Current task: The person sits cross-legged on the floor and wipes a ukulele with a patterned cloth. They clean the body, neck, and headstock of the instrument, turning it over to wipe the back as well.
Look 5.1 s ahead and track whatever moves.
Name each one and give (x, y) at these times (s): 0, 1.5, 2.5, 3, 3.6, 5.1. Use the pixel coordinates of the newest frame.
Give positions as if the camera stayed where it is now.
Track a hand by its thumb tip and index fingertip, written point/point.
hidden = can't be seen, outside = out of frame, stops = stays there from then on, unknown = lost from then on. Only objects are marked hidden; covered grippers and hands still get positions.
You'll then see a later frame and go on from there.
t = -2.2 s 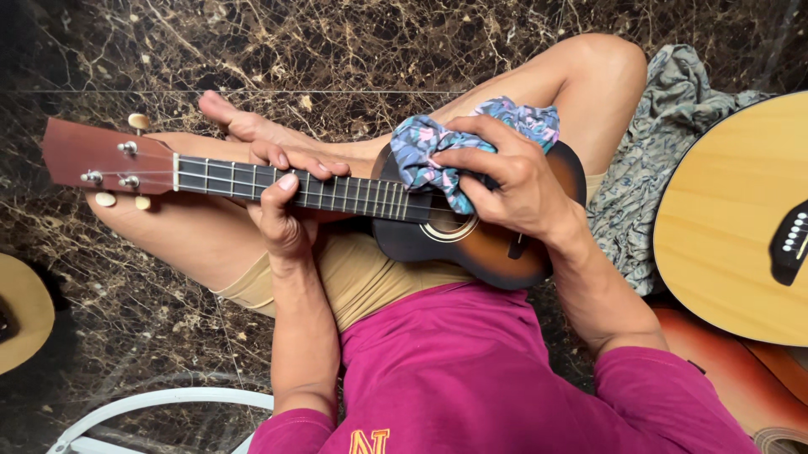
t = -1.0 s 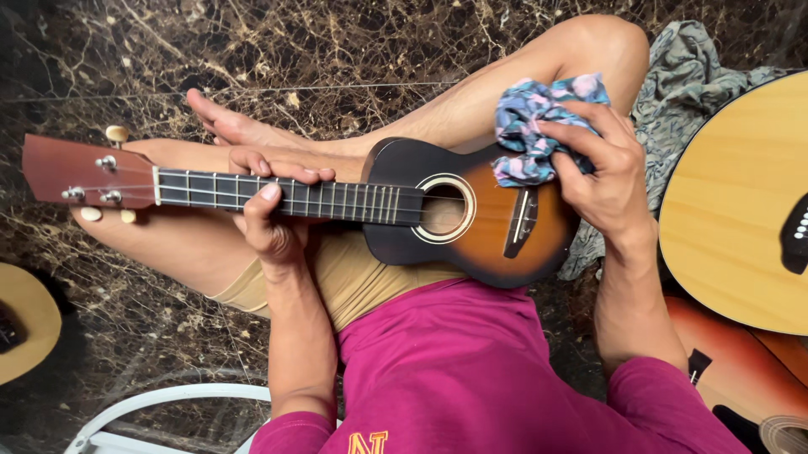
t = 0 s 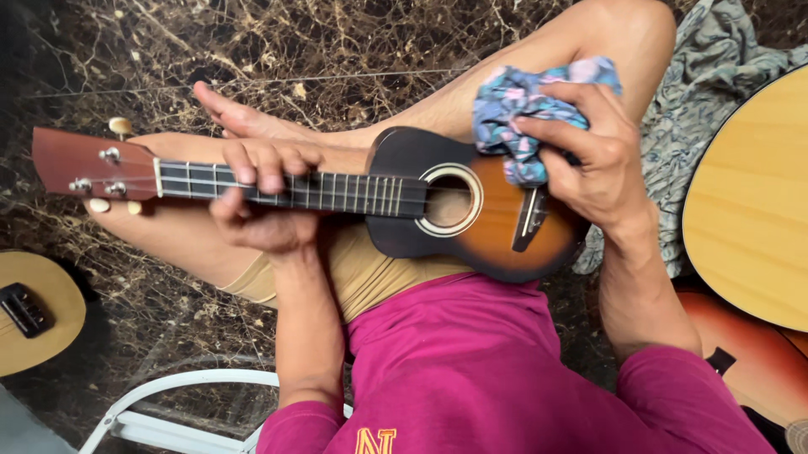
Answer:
sunburst ukulele: (376, 195) (357, 191) (321, 191) (363, 184) (366, 189) (383, 170)
blue floral cloth: (524, 116) (382, 148) (398, 179) (432, 202) (467, 204) (500, 166)
left hand: (246, 187)/(257, 172) (229, 169)/(183, 99) (222, 154)/(249, 185) (227, 145)/(254, 177) (227, 144)/(212, 129) (210, 137)/(178, 98)
right hand: (553, 133)/(521, 119) (413, 163)/(372, 143) (404, 251)/(389, 233) (399, 267)/(391, 258) (446, 252)/(419, 230) (483, 249)/(460, 183)

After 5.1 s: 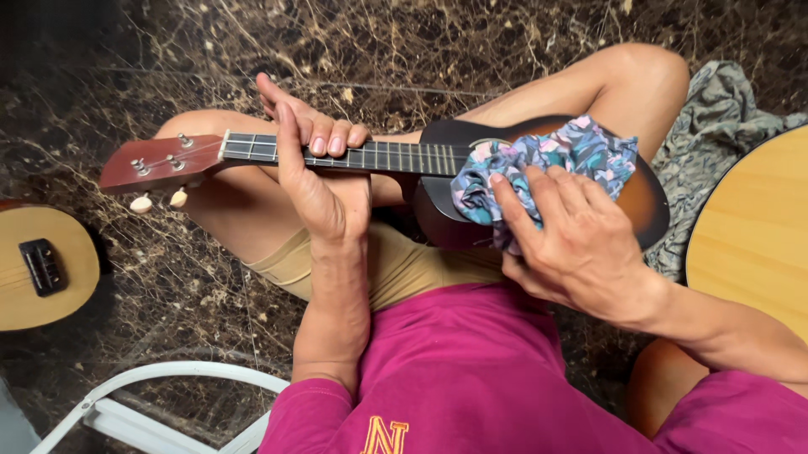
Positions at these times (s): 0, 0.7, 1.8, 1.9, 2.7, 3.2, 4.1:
sunburst ukulele: (427, 161) (398, 158) (366, 172) (362, 170) (361, 165) (336, 165) (332, 169)
blue floral cloth: (537, 166) (499, 181) (487, 188) (488, 188) (462, 175) (453, 175) (522, 191)
left hand: (283, 107)/(260, 72) (277, 112)/(290, 92) (265, 126)/(263, 95) (269, 126)/(291, 115) (250, 132)/(238, 82) (238, 130)/(278, 122) (261, 142)/(296, 140)
right hand: (510, 246)/(500, 176) (509, 221)/(499, 176) (502, 216)/(486, 176) (501, 217)/(487, 170) (471, 199)/(454, 156) (465, 204)/(446, 151) (538, 221)/(550, 183)

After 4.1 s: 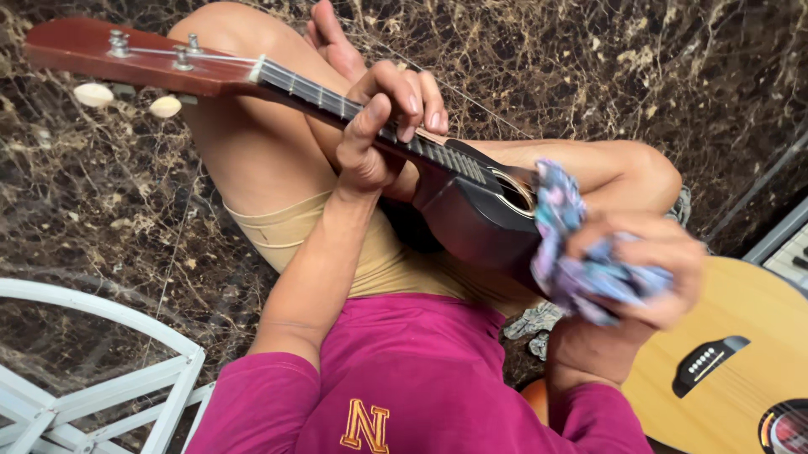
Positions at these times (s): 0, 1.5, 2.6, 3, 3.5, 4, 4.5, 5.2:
sunburst ukulele: (444, 166) (399, 175) (406, 174) (410, 175) (411, 162) (407, 157) (399, 158) (411, 151)
blue floral cloth: (583, 252) (458, 189) (518, 157) (470, 169) (468, 147) (487, 116) (476, 115) (489, 86)
left hand: (385, 103)/(410, 114) (393, 74)/(392, 108) (396, 80)/(389, 123) (400, 78)/(391, 121) (399, 69)/(390, 110) (401, 72)/(387, 115) (402, 74)/(387, 119) (401, 66)/(389, 114)
right hand: (594, 286)/(610, 255) (447, 189)/(454, 170) (508, 152)/(501, 139) (447, 186)/(464, 164) (448, 170)/(470, 157) (437, 187)/(468, 180) (429, 212)/(457, 189) (435, 172)/(481, 168)

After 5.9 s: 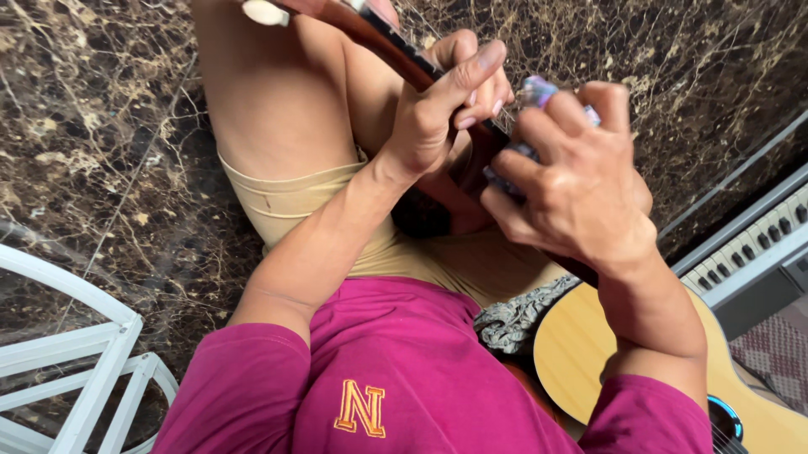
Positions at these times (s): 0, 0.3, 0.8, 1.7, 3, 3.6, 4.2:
blue floral cloth: (540, 107) (531, 110) (524, 110) (545, 99) (538, 112) (559, 121) (539, 115)
right hand: (480, 168)/(527, 169) (473, 191)/(515, 176) (457, 215)/(479, 204) (469, 176)/(515, 166) (465, 193)/(508, 181) (452, 202)/(489, 192) (445, 196)/(479, 187)

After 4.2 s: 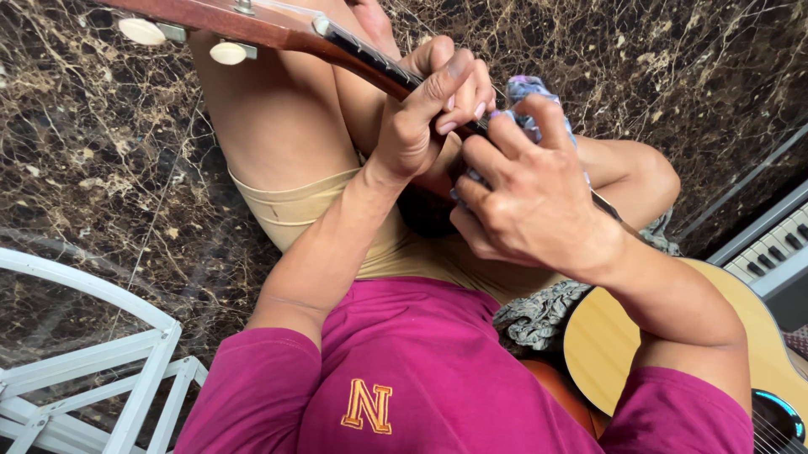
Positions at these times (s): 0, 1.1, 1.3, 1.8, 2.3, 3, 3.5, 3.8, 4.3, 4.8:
sunburst ukulele: (460, 141) (478, 139) (467, 135) (467, 133) (495, 157) (483, 154) (476, 145) (475, 147) (504, 149) (486, 146)
blue floral cloth: (533, 107) (572, 108) (570, 118) (557, 130) (549, 161) (574, 199) (551, 166) (547, 169) (597, 203) (631, 222)
left hand: (464, 61)/(440, 101) (467, 58)/(440, 95) (466, 63)/(442, 100) (465, 64)/(436, 100) (467, 75)/(434, 109) (458, 79)/(428, 109) (458, 51)/(429, 91) (463, 71)/(433, 103) (457, 70)/(433, 105) (437, 65)/outside
right hand: (444, 195)/(478, 183) (466, 162)/(505, 155) (451, 192)/(483, 174) (446, 218)/(468, 189) (524, 183)/(557, 195) (507, 276)/(520, 267) (486, 203)/(520, 185) (468, 210)/(459, 216) (491, 238)/(504, 205) (538, 252)/(564, 219)

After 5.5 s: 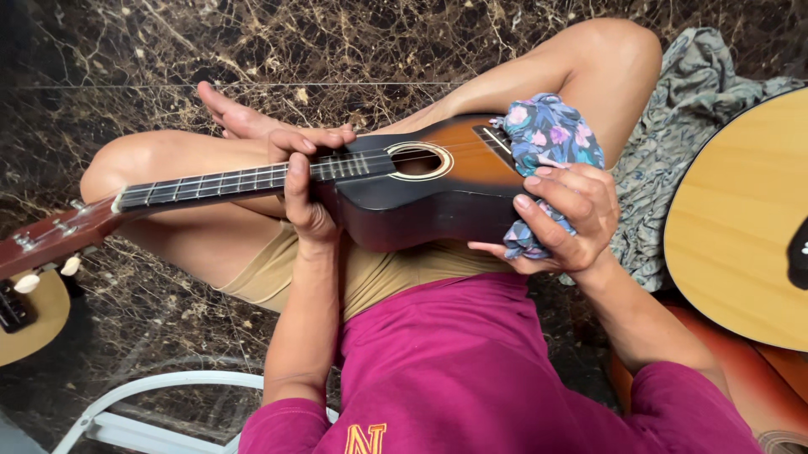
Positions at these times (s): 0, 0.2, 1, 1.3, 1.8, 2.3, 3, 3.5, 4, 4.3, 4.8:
sunburst ukulele: (347, 169) (346, 167) (336, 171) (330, 168) (329, 176) (329, 177) (334, 180) (335, 185) (331, 184) (330, 187) (326, 192)
blue floral cloth: (549, 151) (555, 146) (512, 176) (483, 196) (495, 175) (490, 186) (481, 202) (482, 200) (477, 190) (484, 190) (493, 195)
left hand: (294, 153)/(208, 107) (308, 161)/(321, 156) (319, 150)/(337, 163) (323, 148)/(343, 161) (333, 141)/(351, 159) (337, 143)/(354, 162) (334, 140)/(356, 161) (337, 145)/(355, 163) (332, 143)/(354, 163) (334, 148)/(354, 168) (330, 151)/(348, 167)
right hand: (475, 240)/(515, 198) (500, 248)/(539, 187) (464, 238)/(477, 200) (461, 203)/(467, 180) (466, 176)/(454, 156) (464, 179)/(469, 185) (451, 195)/(459, 202) (447, 197)/(456, 201) (449, 178)/(455, 187) (454, 184)/(464, 192) (465, 192)/(473, 190)

